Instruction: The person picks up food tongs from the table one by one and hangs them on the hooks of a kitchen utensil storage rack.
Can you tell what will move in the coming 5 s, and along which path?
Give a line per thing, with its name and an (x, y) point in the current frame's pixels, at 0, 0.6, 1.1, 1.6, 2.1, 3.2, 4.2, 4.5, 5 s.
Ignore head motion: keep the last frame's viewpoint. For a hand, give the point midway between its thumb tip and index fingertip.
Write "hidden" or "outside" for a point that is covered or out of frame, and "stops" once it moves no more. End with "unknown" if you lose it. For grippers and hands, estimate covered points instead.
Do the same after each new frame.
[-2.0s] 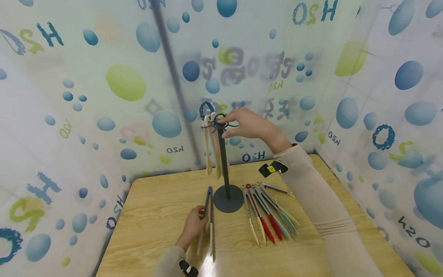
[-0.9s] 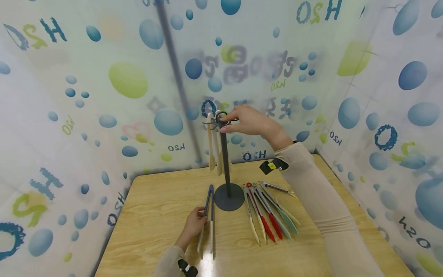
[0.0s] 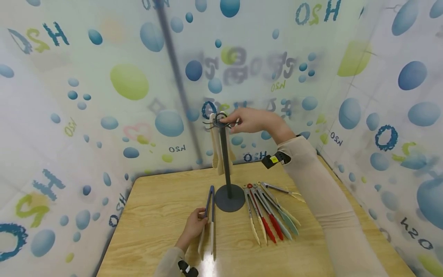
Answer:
blue tongs with white tips: (210, 219) (210, 219) (210, 216) (206, 206) (200, 192) (196, 159) (197, 155) stops
left hand: (203, 214) (203, 215) (204, 211) (200, 204) (193, 190) (188, 162) (189, 157) stops

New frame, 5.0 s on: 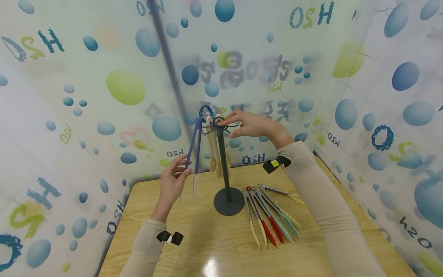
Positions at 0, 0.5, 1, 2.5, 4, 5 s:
blue tongs with white tips: (192, 158) (195, 158) (198, 158) (210, 157) stops
left hand: (186, 162) (188, 162) (191, 165) (204, 167) (217, 126) (219, 125)

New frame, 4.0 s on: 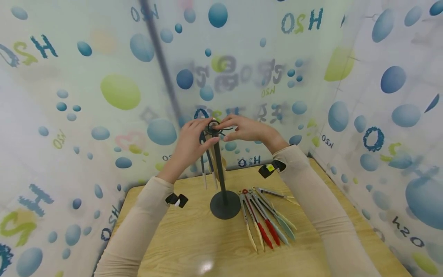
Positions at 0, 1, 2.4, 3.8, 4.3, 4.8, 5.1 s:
yellow tongs with steel arms: (276, 196) (276, 196) (276, 196) (280, 198) (278, 197) (279, 195) (273, 187)
right hand: (215, 134) (215, 133) (259, 177) (265, 197) (263, 198) (263, 184) (260, 175)

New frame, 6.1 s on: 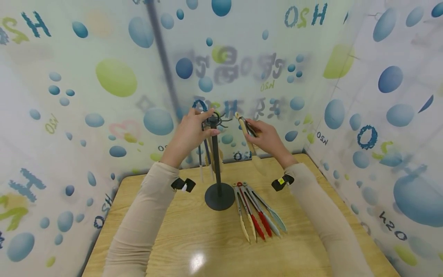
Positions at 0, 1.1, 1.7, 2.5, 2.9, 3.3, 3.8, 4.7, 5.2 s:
yellow tongs with steel arms: (250, 139) (239, 138) (236, 138) (232, 140) (229, 142) stops
right hand: (242, 127) (231, 125) (228, 127) (226, 129) (225, 130) (224, 129) (223, 129) (246, 172) (256, 201)

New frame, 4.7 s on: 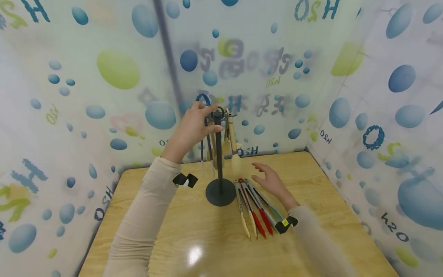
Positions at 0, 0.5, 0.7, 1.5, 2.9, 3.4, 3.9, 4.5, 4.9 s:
steel tongs with teal tips: (267, 205) (265, 204) (265, 205) (270, 203) (274, 194) (270, 173) (263, 157) (254, 154) (252, 154)
right hand: (249, 170) (257, 198) (259, 203) (264, 203) (264, 177) (260, 157) (253, 143) (245, 141) (242, 142)

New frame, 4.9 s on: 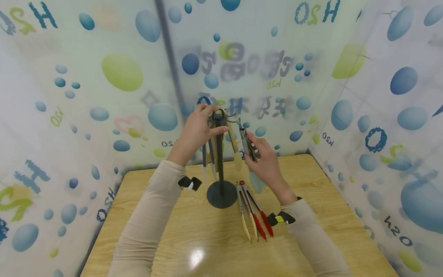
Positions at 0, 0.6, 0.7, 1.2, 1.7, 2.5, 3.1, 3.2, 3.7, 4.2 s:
steel tongs with teal tips: (250, 155) (246, 154) (245, 154) (244, 154) (242, 154) (237, 153) (234, 152) (233, 152) stops
right hand: (243, 144) (239, 144) (238, 143) (236, 143) (234, 143) (231, 142) (230, 141) (229, 140) (228, 140) (233, 143)

